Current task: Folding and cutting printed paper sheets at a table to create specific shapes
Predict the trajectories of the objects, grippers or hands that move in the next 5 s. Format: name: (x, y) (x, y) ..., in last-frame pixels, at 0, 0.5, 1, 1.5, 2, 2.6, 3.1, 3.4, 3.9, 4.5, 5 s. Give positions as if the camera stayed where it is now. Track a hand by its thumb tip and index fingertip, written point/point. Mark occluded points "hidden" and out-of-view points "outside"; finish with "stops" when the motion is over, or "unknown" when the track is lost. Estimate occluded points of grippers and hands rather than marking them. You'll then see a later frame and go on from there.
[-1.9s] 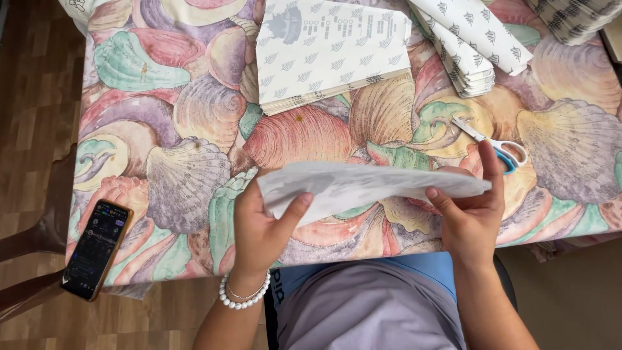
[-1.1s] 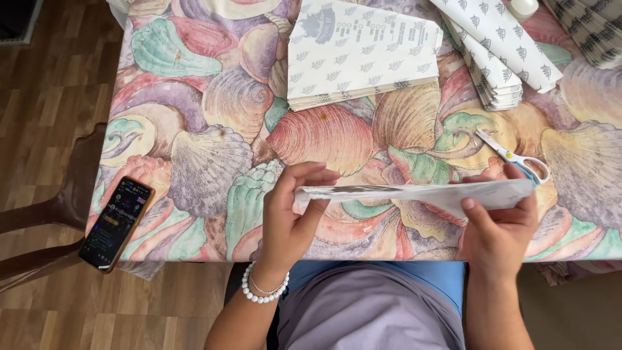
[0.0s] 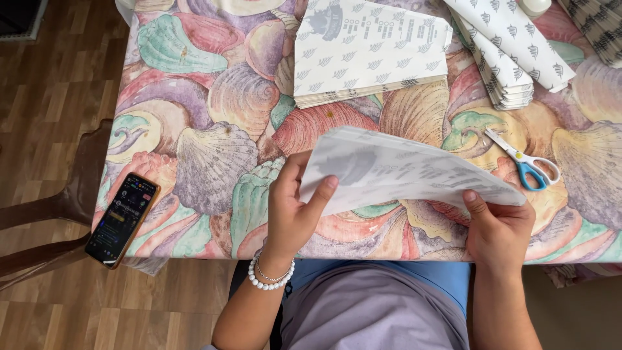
white printed paper sheets: (398, 173) (402, 167) (403, 169) (366, 247) (387, 232) stops
blue and white scissors: (523, 159) (523, 159) (523, 159) (523, 159) (523, 159) (517, 163) (481, 171) (462, 168) (457, 168) stops
left hand: (333, 179)/(324, 161) (330, 176)/(315, 171) (331, 173)/(319, 173) (382, 196)/(382, 192) (402, 170)/(406, 160) (410, 164)/(410, 159) (413, 170)/(413, 164) (414, 168)/(411, 150) (415, 168)/(411, 156) stops
right hand: (468, 192)/(478, 181) (475, 190)/(514, 161) (474, 191)/(511, 160) (465, 240)/(448, 182) (455, 197)/(464, 184) (550, 179)/(524, 150) (504, 182)/(479, 166) (489, 179)/(464, 165) (484, 176)/(457, 166) stops

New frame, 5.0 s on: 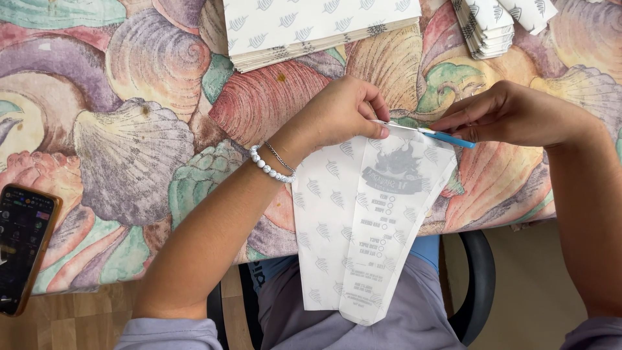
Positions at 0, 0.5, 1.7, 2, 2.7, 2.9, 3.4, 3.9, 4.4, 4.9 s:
white printed paper sheets: (365, 214) (366, 213) (365, 212) (366, 212) (383, 118) (352, 115) (375, 139) (384, 141) (377, 137) (371, 141)
blue and white scissors: (432, 133) (432, 133) (432, 132) (458, 102) (502, 103) stops
left hand: (389, 139)/(383, 125) (388, 137)/(382, 124) (387, 138)/(383, 124) (388, 139)/(388, 121) (298, 102)/(293, 97) (270, 121)/(264, 106) (275, 179)/(274, 165) (269, 181)/(278, 164) (280, 170)/(271, 161) (294, 165)/(287, 133)
right hand: (462, 137)/(432, 131) (461, 137)/(430, 132) (457, 135)/(431, 128) (479, 111)/(463, 100) (536, 215)/(525, 101) (437, 156)/(462, 121) (448, 167)/(466, 143) (452, 160)/(475, 139) (458, 155)/(478, 122) (456, 153)/(471, 130)

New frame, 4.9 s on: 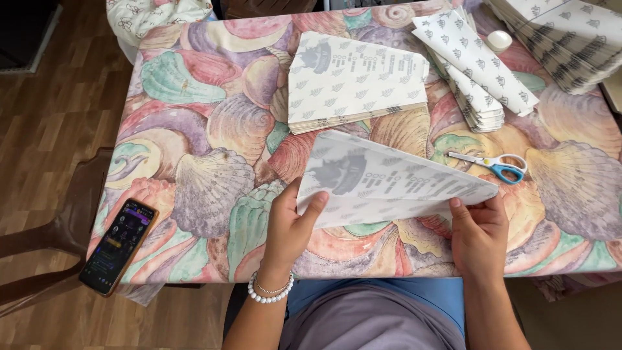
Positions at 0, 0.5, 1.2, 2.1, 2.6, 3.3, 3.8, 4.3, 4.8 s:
white printed paper sheets: (384, 183) (394, 184) (399, 179) (389, 229) (393, 228) (407, 191) (404, 192) (398, 182) (403, 185)
left hand: (325, 191)/(322, 172) (325, 191)/(328, 185) (332, 189)/(331, 196) (325, 185)/(318, 156) (329, 176)/(333, 176) (353, 183)/(349, 186) (335, 191)/(331, 190) (337, 184)/(330, 183) (334, 185)/(336, 180)
right hand: (457, 200)/(468, 183) (456, 197)/(470, 186) (480, 183)/(495, 162) (404, 173)/(401, 170) (403, 173)/(400, 171) (471, 177)/(499, 134) (461, 196)/(500, 164) (456, 188)/(488, 163) (459, 184)/(496, 153)

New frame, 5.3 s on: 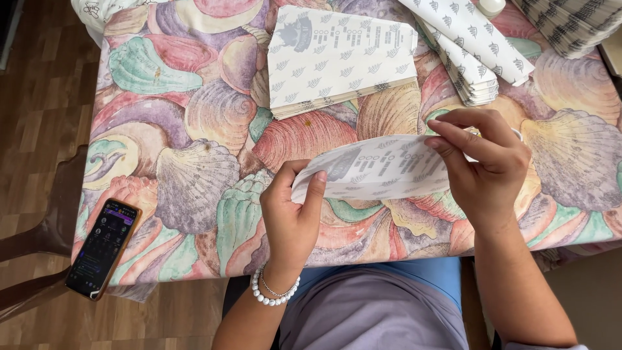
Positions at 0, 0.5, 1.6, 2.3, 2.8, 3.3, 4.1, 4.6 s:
white printed paper sheets: (389, 169) (387, 170) (378, 209) (371, 213) (367, 213) (370, 213) (374, 212) (380, 215)
left hand: (321, 172)/(315, 172) (327, 178)/(320, 174) (329, 153)/(333, 152) (318, 154)/(321, 161) (318, 158)/(323, 160) (317, 159)/(311, 171) (311, 163)/(311, 163) (325, 180)/(337, 151)
right hand: (430, 131)/(432, 125) (425, 144)/(427, 134) (385, 159)/(381, 150) (389, 159)/(384, 158) (385, 166)/(379, 164) (389, 169)/(349, 159) (394, 157)/(335, 159) (385, 165)/(337, 159)

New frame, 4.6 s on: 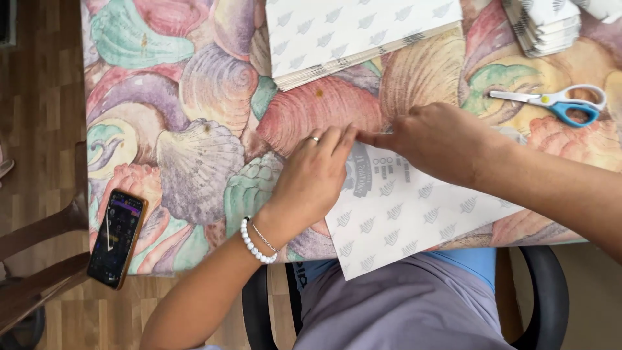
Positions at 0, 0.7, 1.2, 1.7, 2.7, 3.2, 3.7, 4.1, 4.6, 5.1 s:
white printed paper sheets: (408, 199) (415, 198) (413, 198) (414, 202) (406, 195) (409, 195) (395, 193) (440, 172) (468, 160) (463, 171)
left hand: (341, 161)/(355, 125) (354, 164)/(362, 129) (357, 171)/(381, 128) (357, 171)/(377, 134) (399, 165)/(423, 129) (399, 162)/(432, 128) (416, 173)/(412, 125) (425, 161)/(427, 153) (367, 198)/(368, 191) (361, 201)/(373, 195)
right hand: (415, 137)/(356, 132) (496, 130)/(475, 133) (497, 144)/(443, 127) (484, 150)/(438, 131) (522, 149)/(493, 135) (523, 158)/(489, 130) (554, 230)/(556, 199) (531, 206)/(612, 144) (473, 175)/(483, 161) (475, 176)/(485, 159)

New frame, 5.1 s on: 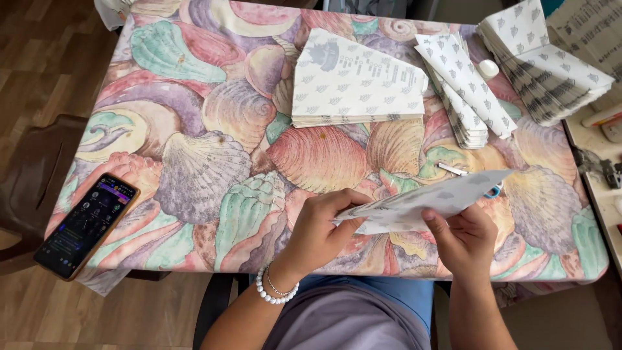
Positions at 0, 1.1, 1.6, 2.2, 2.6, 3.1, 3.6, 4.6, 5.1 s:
white printed paper sheets: (428, 204) (425, 211) (419, 192) (432, 205) (422, 193) (408, 210) (400, 201) (409, 207) (399, 208)
left hand: (363, 210)/(372, 206) (334, 191)/(338, 186) (330, 192)/(334, 189) (345, 232)/(349, 230) (329, 209)/(330, 206) (308, 194)/(310, 189) (321, 224)/(324, 220) (319, 228)/(321, 229) (322, 230)/(321, 229)
right hand: (430, 216)/(437, 205) (397, 185)/(394, 181) (356, 277)/(363, 239) (351, 275)/(362, 239) (456, 196)/(509, 142) (446, 187)/(446, 165) (368, 249)/(355, 239) (362, 242)/(356, 240) (377, 228)/(371, 226)

